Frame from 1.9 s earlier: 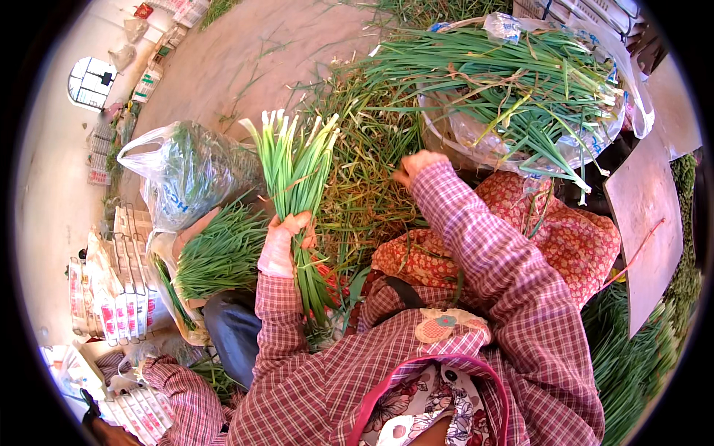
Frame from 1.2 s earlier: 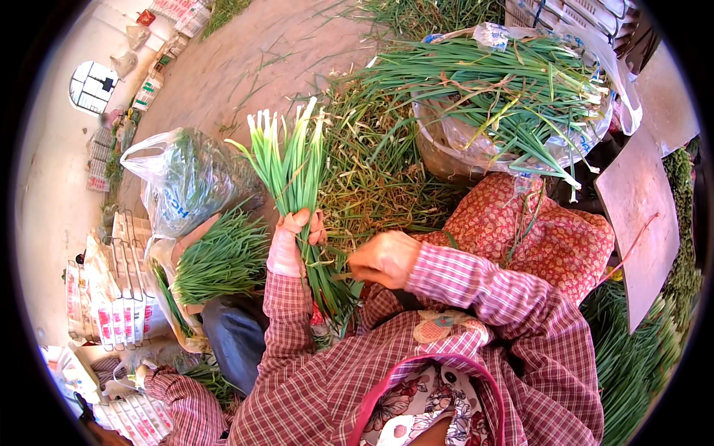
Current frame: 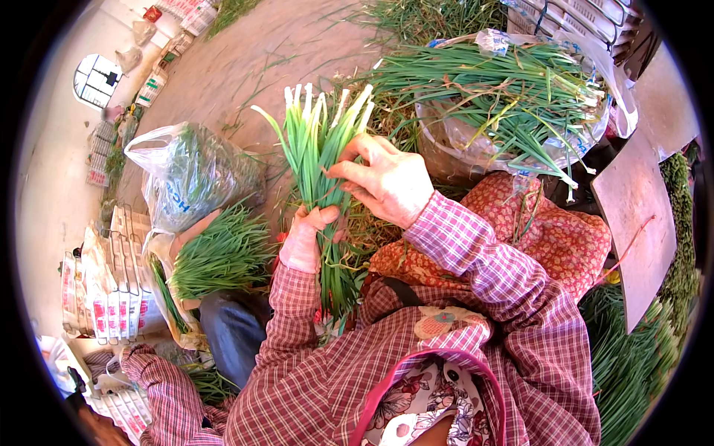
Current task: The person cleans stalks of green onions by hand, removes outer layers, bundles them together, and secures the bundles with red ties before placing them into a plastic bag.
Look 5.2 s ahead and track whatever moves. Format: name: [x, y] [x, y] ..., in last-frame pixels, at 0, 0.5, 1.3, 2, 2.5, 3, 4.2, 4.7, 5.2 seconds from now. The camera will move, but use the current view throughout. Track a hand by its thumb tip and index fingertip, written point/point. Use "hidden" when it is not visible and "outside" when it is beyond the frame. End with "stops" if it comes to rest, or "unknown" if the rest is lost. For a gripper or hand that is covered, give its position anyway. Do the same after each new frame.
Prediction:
bunch of green onions: [319, 190] [326, 192] [332, 199] [334, 204] [336, 206] [339, 207] [332, 217] [323, 217] [340, 216]
left hand: [332, 206]/[334, 195] [337, 213]/[338, 192] [341, 225]/[344, 209] [344, 224]/[349, 212] [345, 226]/[347, 203] [347, 231]/[347, 211] [339, 242]/[340, 216] [331, 237]/[333, 216] [348, 238]/[347, 212]
right hand: [350, 185]/[341, 172] [360, 207]/[359, 211] [404, 138]/[406, 116] [426, 104]/[426, 96] [391, 146]/[393, 136] [397, 139]/[400, 133] [371, 171]/[370, 158] [434, 103]/[440, 105] [388, 171]/[386, 156]

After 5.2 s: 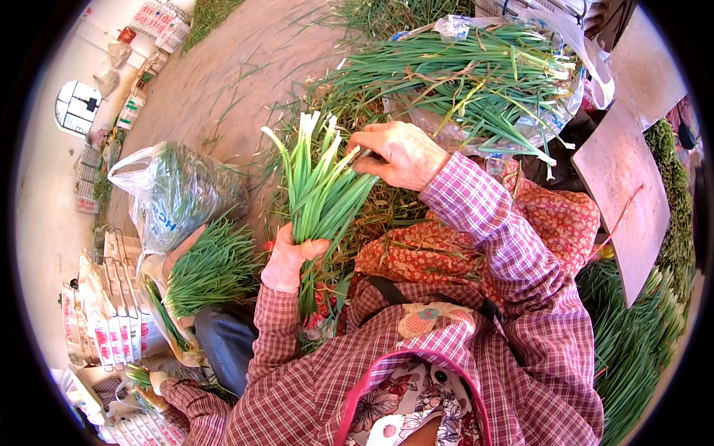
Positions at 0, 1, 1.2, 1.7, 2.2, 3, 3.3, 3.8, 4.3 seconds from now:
bunch of green onions: [317, 219] [315, 227] [292, 225] [305, 216] [310, 209] [313, 211] [307, 210] [307, 202] [314, 204]
left hand: [327, 240]/[324, 214] [320, 242]/[322, 234] [292, 243]/[309, 234] [299, 237]/[324, 226] [315, 222]/[324, 206] [319, 228]/[326, 211] [309, 220]/[321, 204] [318, 217]/[317, 199] [308, 209]/[331, 189]
right hand: [358, 169]/[354, 155] [403, 98]/[407, 96] [454, 70]/[456, 72] [334, 161]/[332, 158] [364, 142]/[372, 140] [336, 164]/[349, 154] [363, 135]/[364, 132] [370, 92]/[379, 99] [342, 151]/[342, 143]

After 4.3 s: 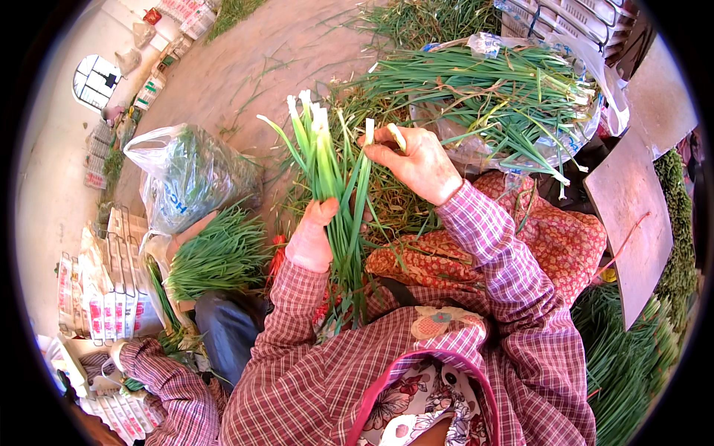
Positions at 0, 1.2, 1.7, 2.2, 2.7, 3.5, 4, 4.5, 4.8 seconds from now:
bunch of green onions: [338, 198] [341, 195] [339, 192] [320, 193] [335, 190] [303, 191] [336, 184] [311, 185] [330, 181]
left hand: [334, 202]/[355, 186] [349, 204]/[352, 191] [342, 201]/[350, 192] [332, 196]/[331, 182] [349, 198]/[350, 182] [316, 183]/[318, 178] [353, 192]/[345, 176] [313, 176]/[317, 170] [336, 181]/[335, 174]
right hand: [371, 150]/[371, 142] [369, 149]/[371, 146] [384, 132]/[394, 126] [499, 70]/[486, 68] [362, 140]/[370, 129] [433, 110]/[440, 101] [350, 145]/[364, 141] [507, 56]/[498, 59] [378, 115]/[389, 108]

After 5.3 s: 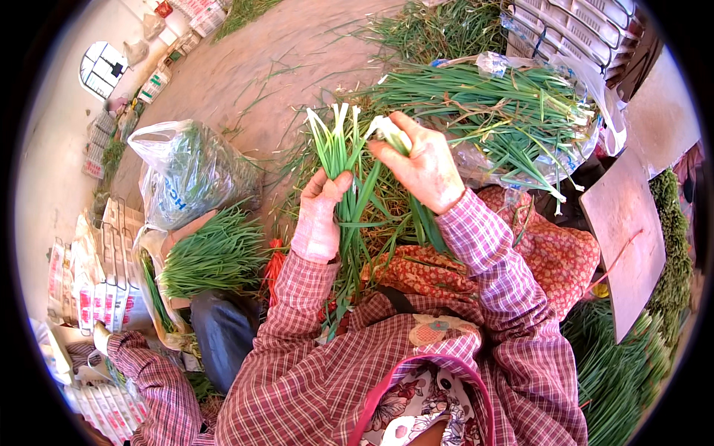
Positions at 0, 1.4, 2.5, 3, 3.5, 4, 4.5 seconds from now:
bunch of green onions: [351, 187] [422, 159] [418, 169] [426, 182] [439, 183] [419, 191] [420, 210]
left hand: [344, 174]/[344, 166] [319, 177]/[314, 164] [385, 132]/[377, 116] [366, 141]/[361, 127] [297, 135]/[286, 112] [380, 137]/[384, 133] [319, 117]/[323, 109]
right hand: [378, 141]/[387, 127] [396, 109]/[384, 105] [394, 109]/[389, 108] [382, 147]/[383, 133] [402, 135]/[401, 123] [371, 157]/[381, 114] [379, 163]/[379, 127]

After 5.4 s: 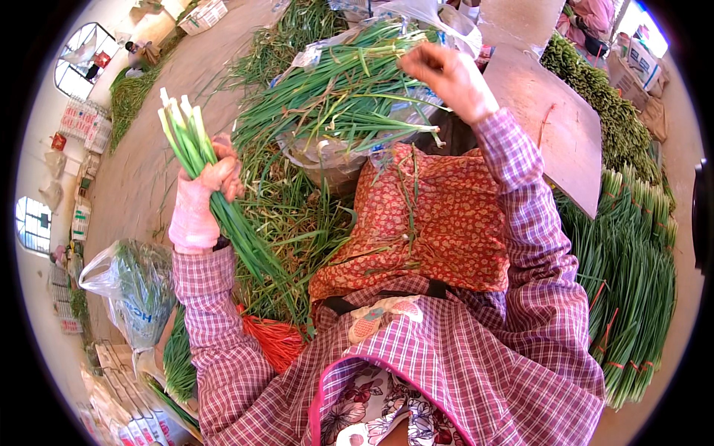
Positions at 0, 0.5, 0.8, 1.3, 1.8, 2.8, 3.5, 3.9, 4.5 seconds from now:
bunch of green onions: [223, 201] [260, 173] [261, 86] [232, 82] [315, 135] [205, 106] [204, 175] [215, 176] [169, 196]
single green onion stalk: [385, 126] [380, 122] [349, 95] [380, 179] [382, 161] [273, 77] [243, 150] [267, 163] [189, 169]
left hand: [233, 157]/[233, 147] [290, 130]/[285, 121] [313, 66]/[311, 54] [277, 64]/[271, 55] [346, 147]/[348, 128] [232, 22]/[246, 3] [214, 145]/[219, 114] [238, 141]/[233, 120] [193, 166]/[188, 146]
right hand: [405, 66]/[408, 64] [402, 128]/[397, 112] [395, 84]/[386, 71] [386, 170]/[387, 151] [407, 177]/[407, 155] [268, 10]/[281, 4] [341, 37]/[347, 31] [249, 112]/[259, 102] [281, 126]/[290, 109]

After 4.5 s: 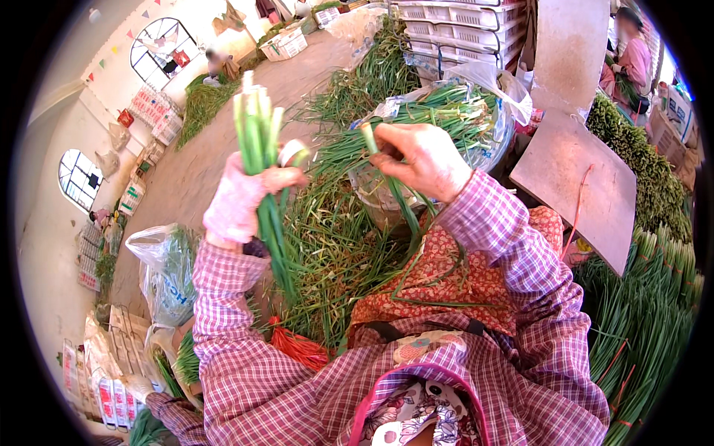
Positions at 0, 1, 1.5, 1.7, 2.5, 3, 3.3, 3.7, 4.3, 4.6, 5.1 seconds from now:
bunch of green onions: [266, 190] [295, 180] [293, 173] [276, 178] [305, 179] [336, 181] [333, 147] [527, 84] [618, 187] [603, 200] [578, 152]
single green onion stalk: [290, 173] [353, 184] [342, 180] [328, 171] [356, 173] [351, 160] hidden hidden hidden hidden hidden
left hand: [296, 171]/[292, 155] [325, 145]/[321, 132] [314, 130]/[312, 127] [296, 131]/[296, 127] [318, 134]/[330, 121] [322, 121]/[345, 110] [290, 101]/[301, 87] [201, 77]/[207, 61] [573, 362]/[599, 352] [573, 369]/[606, 360] [505, 218]/[529, 184]
right hand: [374, 158]/[383, 146] [341, 140]/[346, 139] [342, 162]/[350, 154] [345, 260]/[360, 250] [344, 156]/[345, 149] [334, 140]/[347, 122] [327, 194]/[354, 106] [514, 77]/[483, 47] [608, 195]/[608, 168] [601, 227]/[605, 188] [517, 145]/[515, 134]

